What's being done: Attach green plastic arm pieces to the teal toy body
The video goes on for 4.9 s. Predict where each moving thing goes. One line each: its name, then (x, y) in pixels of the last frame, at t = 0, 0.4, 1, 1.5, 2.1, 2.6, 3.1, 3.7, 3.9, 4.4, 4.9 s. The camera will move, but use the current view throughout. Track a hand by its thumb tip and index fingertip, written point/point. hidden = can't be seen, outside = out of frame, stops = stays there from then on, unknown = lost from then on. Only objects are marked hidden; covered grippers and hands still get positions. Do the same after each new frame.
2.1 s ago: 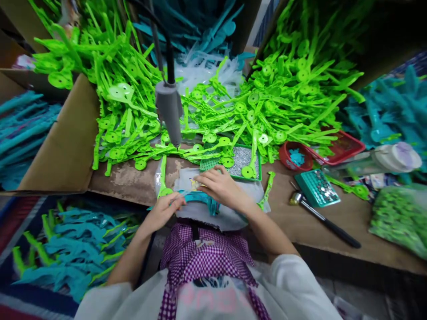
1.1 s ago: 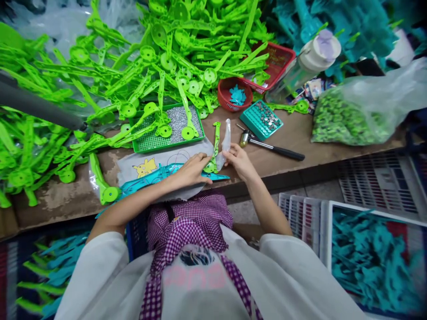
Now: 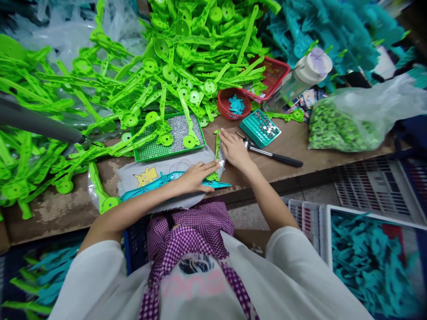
teal toy body: (167, 180) (167, 180) (174, 185) (169, 186) (169, 184) (178, 178) (176, 179) (167, 188) (170, 184) (159, 185) (160, 184)
thin black string: (179, 167) (179, 167) (186, 166) (179, 173) (174, 173) (170, 171) (172, 170) (170, 176) (174, 177) stops
left hand: (213, 190)/(223, 166) (214, 190)/(223, 165) (183, 169)/(187, 159) (174, 170)/(175, 170) (167, 175)/(167, 176) (169, 189)/(174, 190) (172, 180)/(173, 181) (169, 176)/(169, 178) (169, 181)/(169, 183) (172, 191)/(176, 193) (176, 194)/(179, 199)
right hand: (222, 143)/(216, 132) (221, 144)/(215, 134) (175, 200)/(173, 199) (171, 189)/(172, 188) (183, 172)/(181, 173) (170, 166)/(162, 170) (168, 163)/(164, 161) (168, 181)/(168, 180) (177, 174)/(180, 175) (173, 174)/(178, 176) (175, 176)/(182, 179)

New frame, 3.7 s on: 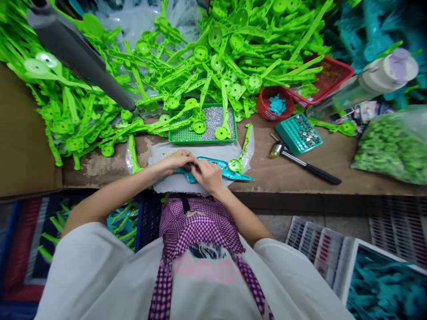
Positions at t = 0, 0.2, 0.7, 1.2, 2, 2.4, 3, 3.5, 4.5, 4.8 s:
teal toy body: (189, 172) (194, 168) (183, 167) (183, 166) (183, 165) (188, 166) (185, 167) stops
left hand: (195, 161)/(195, 162) (196, 165)/(195, 166) (196, 175)/(199, 178) (199, 178)/(200, 184) (195, 171)/(197, 176) stops
right hand: (194, 165)/(193, 164) (204, 160)/(206, 162) (200, 159)/(204, 162) (200, 162)/(206, 166) (197, 158)/(193, 159) (199, 159)/(204, 161) (200, 163)/(193, 164) (200, 170)/(196, 168) (197, 164)/(195, 163) (198, 160)/(194, 160)

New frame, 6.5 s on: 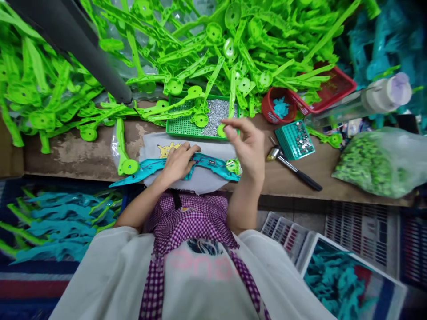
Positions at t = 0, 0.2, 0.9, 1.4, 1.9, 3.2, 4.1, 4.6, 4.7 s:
green plastic arm piece: hidden hidden hidden hidden hidden hidden (302, 57) (246, 145) (246, 146)
thin black string: (209, 142) (217, 148) (211, 160) (211, 160) (211, 160) hidden hidden hidden hidden
left hand: (193, 159)/(199, 153) (195, 160)/(204, 154) (197, 160)/(206, 158) stops
right hand: (223, 129)/(214, 124) (232, 141)/(224, 138) (216, 165)/(210, 161) (214, 162)/(212, 161) (217, 159)/(214, 162) (272, 91)/(268, 92) (292, 96)/(287, 95) (247, 160)/(248, 167) (249, 157)/(252, 165)

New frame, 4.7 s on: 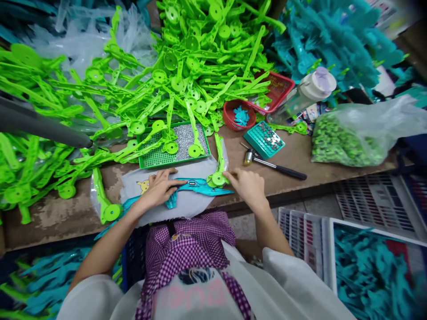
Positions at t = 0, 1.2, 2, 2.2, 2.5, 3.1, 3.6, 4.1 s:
teal toy body: (175, 188) (174, 188) (175, 188) (174, 188) (173, 187) (167, 191) stops
left hand: (175, 186)/(186, 181) (175, 186)/(186, 182) (176, 186)/(186, 182) (176, 186)/(186, 180) (180, 184)/(185, 175) (219, 180)/(217, 171) (218, 179)/(217, 176) (217, 179)/(213, 177)
right hand: (225, 171)/(231, 176) (221, 149)/(222, 146) (221, 145)/(220, 145) (220, 145)/(219, 142) (221, 144)/(219, 142) (224, 147)/(220, 139) (225, 146)/(219, 138) (221, 150)/(220, 139)

